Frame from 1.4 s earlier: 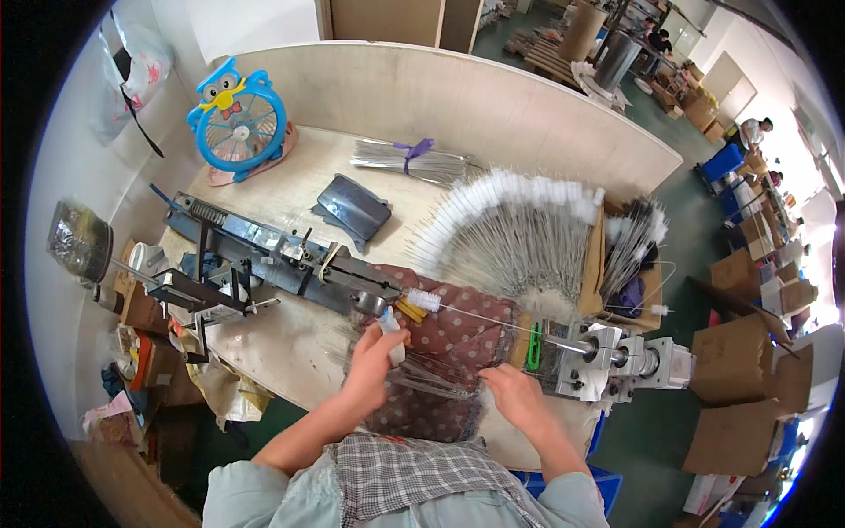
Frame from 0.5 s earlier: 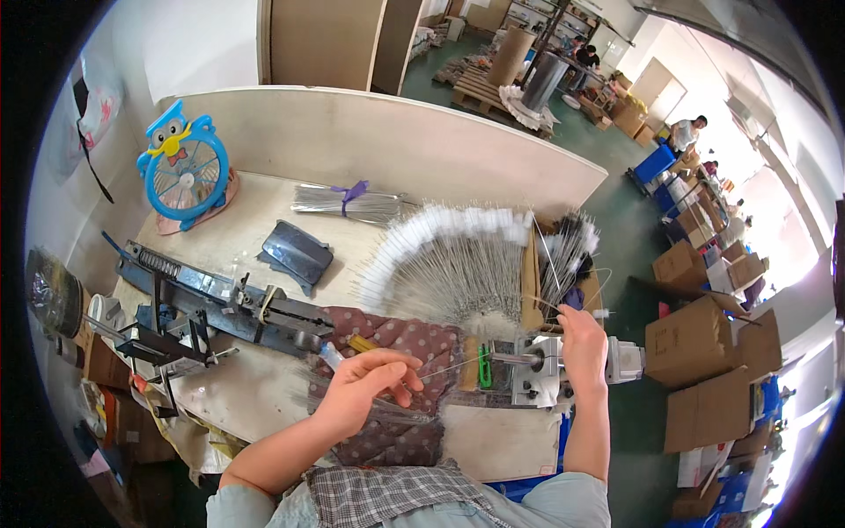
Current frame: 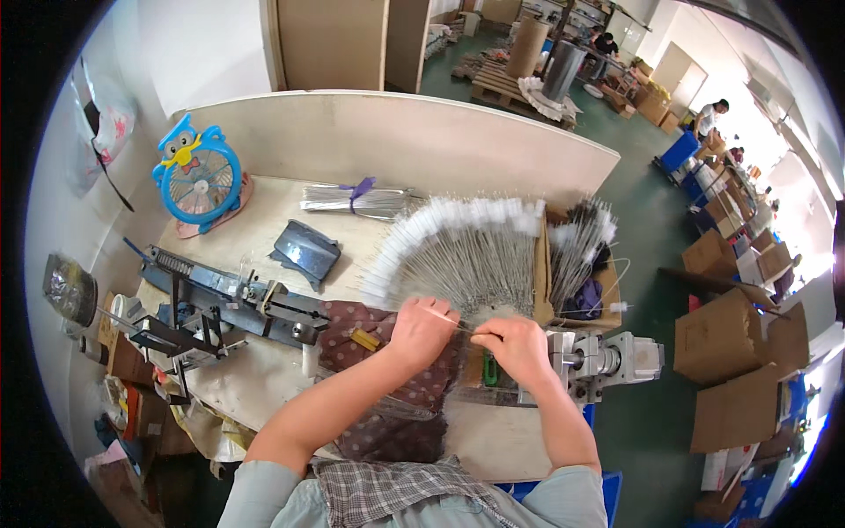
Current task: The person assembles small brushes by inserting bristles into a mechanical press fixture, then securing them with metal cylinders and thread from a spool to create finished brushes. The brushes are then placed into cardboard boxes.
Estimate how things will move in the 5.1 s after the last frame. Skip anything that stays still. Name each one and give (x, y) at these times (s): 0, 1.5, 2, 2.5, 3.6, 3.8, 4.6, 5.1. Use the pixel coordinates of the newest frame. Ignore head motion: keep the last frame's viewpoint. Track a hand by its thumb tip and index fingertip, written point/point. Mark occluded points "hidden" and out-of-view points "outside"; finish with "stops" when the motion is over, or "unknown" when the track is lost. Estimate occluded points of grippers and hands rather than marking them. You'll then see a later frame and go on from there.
white-wrapped clamp lever handle: (310, 359) (347, 362) (341, 360) stops
yellow bristle clip: (364, 339) (364, 339) (370, 345) (379, 364) (408, 335) (376, 309) (364, 330) (367, 325)
wire-stem brush: (465, 330) (367, 326) (392, 332) (392, 332) (392, 332) (392, 332) (392, 332) hidden
small tuft of white bristles: hidden hidden hidden (238, 350) (357, 321) stops
left hand: (448, 329)/(450, 319) (354, 352)/(359, 356) (314, 354)/(310, 350) (233, 353)/(242, 357) (355, 330)/(365, 332) (354, 330)/(366, 331) (328, 324)/(357, 325) (349, 330)/(361, 327)
right hand: (483, 334)/(487, 330) (371, 325)/(372, 315) (371, 353)/(374, 341) (385, 368)/(385, 356) (418, 336)/(417, 325) (383, 312)/(384, 303) (356, 334)/(361, 317) (371, 338)/(367, 323)

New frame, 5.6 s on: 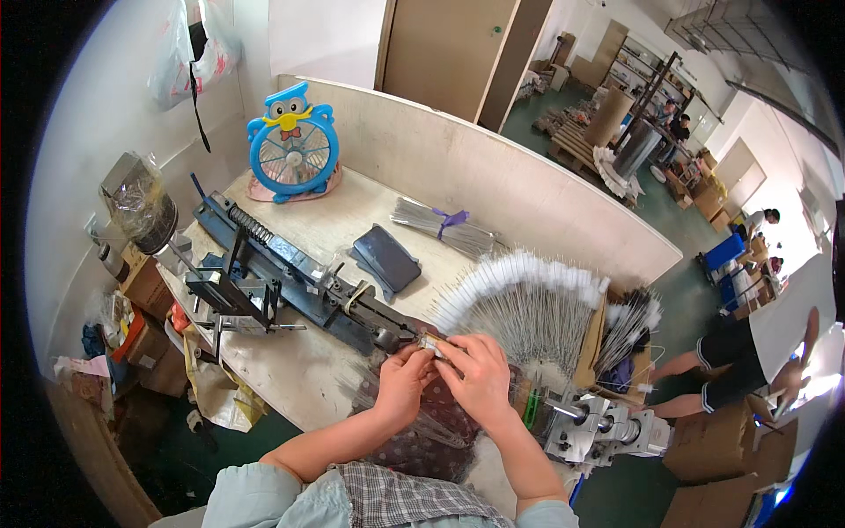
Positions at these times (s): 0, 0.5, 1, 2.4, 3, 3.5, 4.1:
white-wrapped clamp lever handle: (400, 375) (400, 375) (400, 375) (400, 375) (400, 375) (400, 375) (417, 381)
yellow bristle clip: (437, 347) (435, 346) (435, 347) (433, 354) (428, 362) stops
left hand: (426, 351)/(430, 350) (426, 351)/(431, 351) (419, 350)/(426, 347) (384, 340)/(421, 346) (319, 358)/(326, 352) (188, 334)/(200, 338) (427, 376)/(429, 381)
right hand: (444, 365)/(443, 345) (444, 363)/(448, 345) (442, 364)/(446, 349) (455, 376)/(459, 366) (467, 428)/(468, 419) (470, 434)/(472, 431) (501, 442)/(496, 434)

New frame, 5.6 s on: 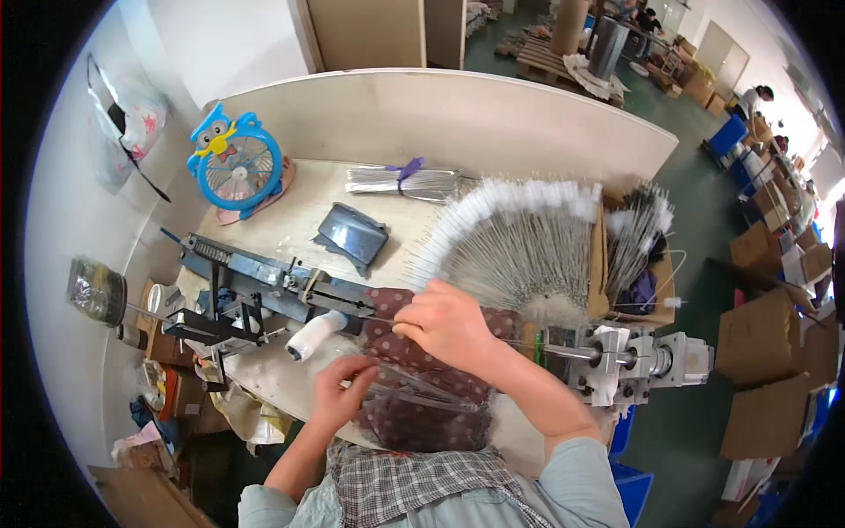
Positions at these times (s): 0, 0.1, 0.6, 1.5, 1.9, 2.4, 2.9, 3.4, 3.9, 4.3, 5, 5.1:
white-wrapped clamp lever handle: (316, 334) (316, 334) (387, 352) (367, 352) stops
yellow bristle clip: hidden hidden hidden (412, 349) (406, 351) (454, 326) (429, 313) (414, 319) (403, 320) (400, 316) (408, 315) (408, 315)
wire-stem brush: (422, 327) (441, 326) stops
small tuft of white bristles: hidden hidden hidden hidden (260, 342) (413, 324) (383, 316) (369, 316) (373, 318) (371, 318) (364, 321) (363, 322)
left hand: (379, 374)/(380, 362) (344, 358)/(351, 354) (394, 348)/(380, 363) (284, 340)/(295, 343) (269, 342)/(277, 345) (421, 330)/(433, 334) (393, 324)/(404, 326) (389, 321)/(410, 329) (371, 318)/(392, 317) (387, 321)/(392, 318) stops
right hand: (407, 331)/(410, 326) (383, 321)/(388, 316) (388, 317)/(390, 311) (413, 357)/(417, 346) (416, 358)/(410, 343) (461, 332)/(462, 317) (441, 318)/(442, 304) (411, 316)/(417, 308) (395, 328)/(397, 306) (411, 331)/(406, 315) stops

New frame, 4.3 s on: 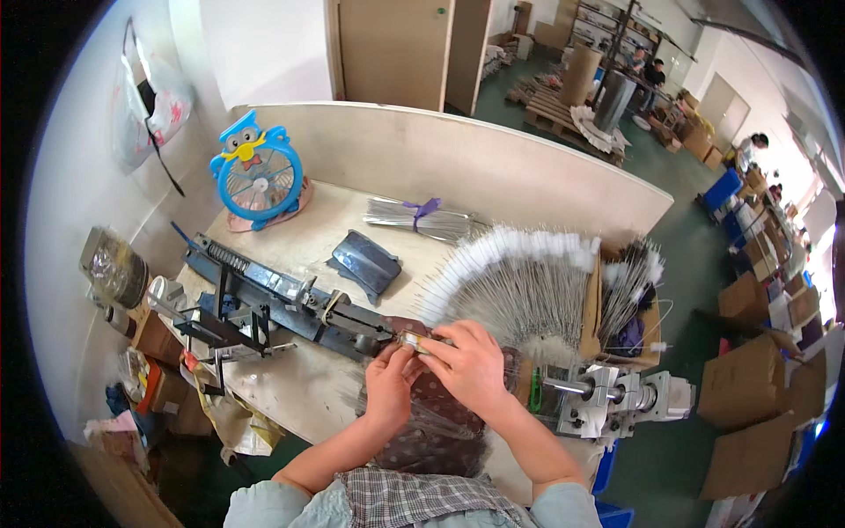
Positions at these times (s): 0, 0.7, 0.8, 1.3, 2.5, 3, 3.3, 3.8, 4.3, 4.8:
white-wrapped clamp lever handle: (389, 373) (389, 373) (389, 373) (389, 373) (389, 373) (389, 373) (389, 373) (374, 362) (344, 352) (344, 352)
wire-stem brush: (459, 360) (459, 360) (459, 360) (459, 360) (459, 360) (459, 360) (459, 360) (459, 360) (478, 393) (480, 315)
wire-stem brush: hidden hidden hidden hidden hidden hidden hidden hidden (565, 307) (522, 353)
small tuft of white bristles: (409, 339) (401, 342) (400, 342) (405, 343) (424, 351) (424, 351) (424, 351) (424, 351) hidden hidden
left hand: (405, 347)/(410, 345) (404, 346)/(414, 346) (407, 346)/(415, 347) (416, 350)/(422, 344) (404, 374)/(410, 360) (191, 366)/(200, 367) (242, 379)/(252, 378) (383, 344)/(404, 362) (473, 420)/(479, 424) (499, 353)/(500, 348)
right hand: (429, 358)/(427, 342) (428, 358)/(427, 340) (427, 358)/(427, 340) (434, 358)/(433, 341) (466, 388)/(466, 377) (482, 420)/(480, 413) (487, 427)/(483, 419) (485, 425)/(481, 415) (601, 372)/(595, 355) (534, 366)/(536, 361)

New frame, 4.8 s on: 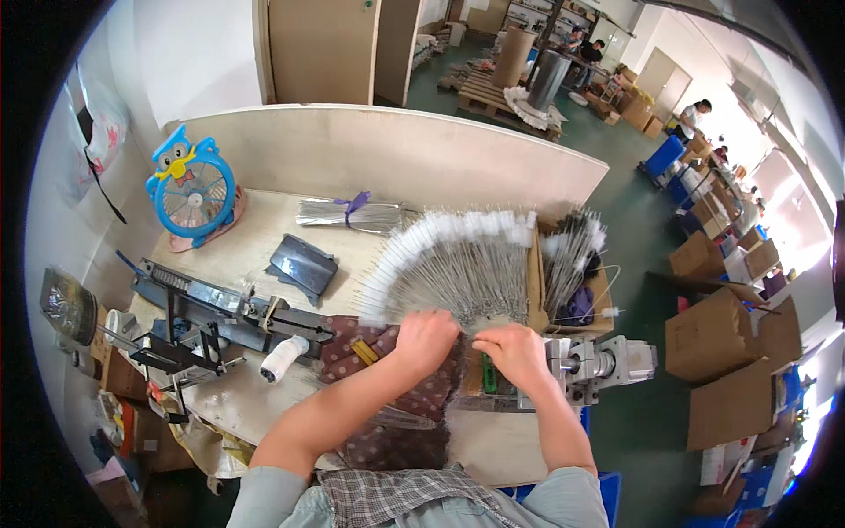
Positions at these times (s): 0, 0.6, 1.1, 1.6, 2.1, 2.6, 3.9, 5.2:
white-wrapped clamp lever handle: (284, 358) (284, 358) (346, 373) (334, 366) (342, 370) stops
yellow bristle clip: (364, 352) hidden hidden (363, 350) (373, 371) (399, 335) (370, 341) (369, 338)
wire-stem brush: (469, 334) (402, 348) (407, 347) (406, 343) (406, 343) (406, 343) hidden hidden
small tuft of white bristles: hidden hidden hidden hidden (223, 367) (353, 366) (343, 337) (344, 341)
left hand: (445, 337)/(446, 332) (311, 379)/(319, 379) (356, 372)/(341, 387) (357, 380)/(348, 379) (228, 370)/(238, 373) (355, 373)/(363, 376) (334, 338)/(367, 341) (355, 345)/(361, 338)
right hand: (481, 346)/(482, 340) (351, 342)/(355, 338) (351, 339)/(354, 334) (366, 363)/(367, 351) (376, 377)/(380, 366) (407, 345)/(407, 331) (370, 341)/(373, 334) (374, 352)/(369, 335)

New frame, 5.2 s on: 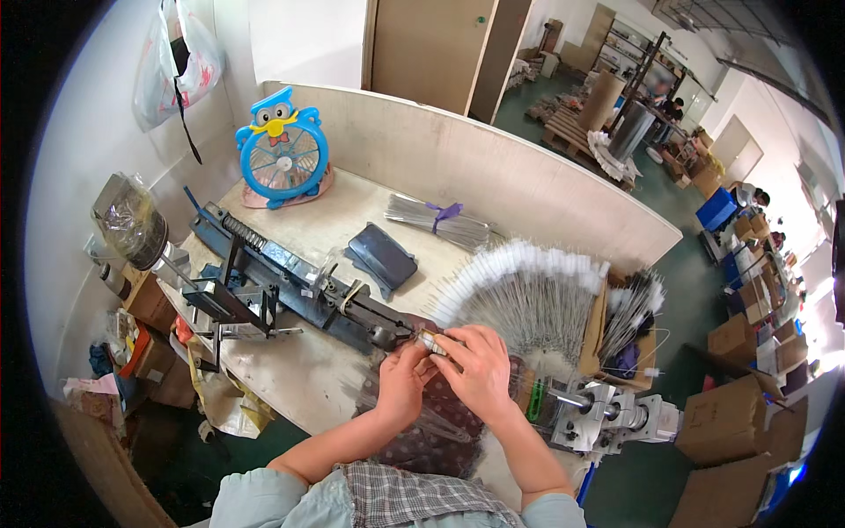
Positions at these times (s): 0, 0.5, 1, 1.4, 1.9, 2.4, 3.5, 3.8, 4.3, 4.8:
white-wrapped clamp lever handle: (400, 367) (400, 367) (400, 367) (400, 367) (400, 367) (400, 367) (421, 379) (364, 335) stops
wire-stem brush: hidden hidden hidden hidden (464, 362) (484, 365) (484, 365) (484, 365) (483, 369) (486, 296)
small tuft of white bristles: (428, 341) (429, 337) (428, 338) (431, 337) (449, 346) (449, 346) (449, 346) (449, 346) (446, 357) hidden
left hand: (421, 346)/(428, 341) (428, 346)/(428, 341) (428, 346)/(429, 344) (426, 345)/(431, 342) (392, 339)/(424, 342) (256, 355)/(264, 353) (434, 377)/(437, 386) (349, 346)/(376, 369) (528, 387)/(538, 372) (500, 349)/(508, 340)
right hand: (440, 358)/(442, 340) (444, 357)/(445, 340) (444, 357)/(444, 340) (445, 357)/(447, 340) (460, 369)/(464, 357) (458, 430)/(458, 423) (454, 428)/(457, 425) (456, 428)/(459, 424) (474, 430)/(468, 420) (479, 430)/(474, 419)

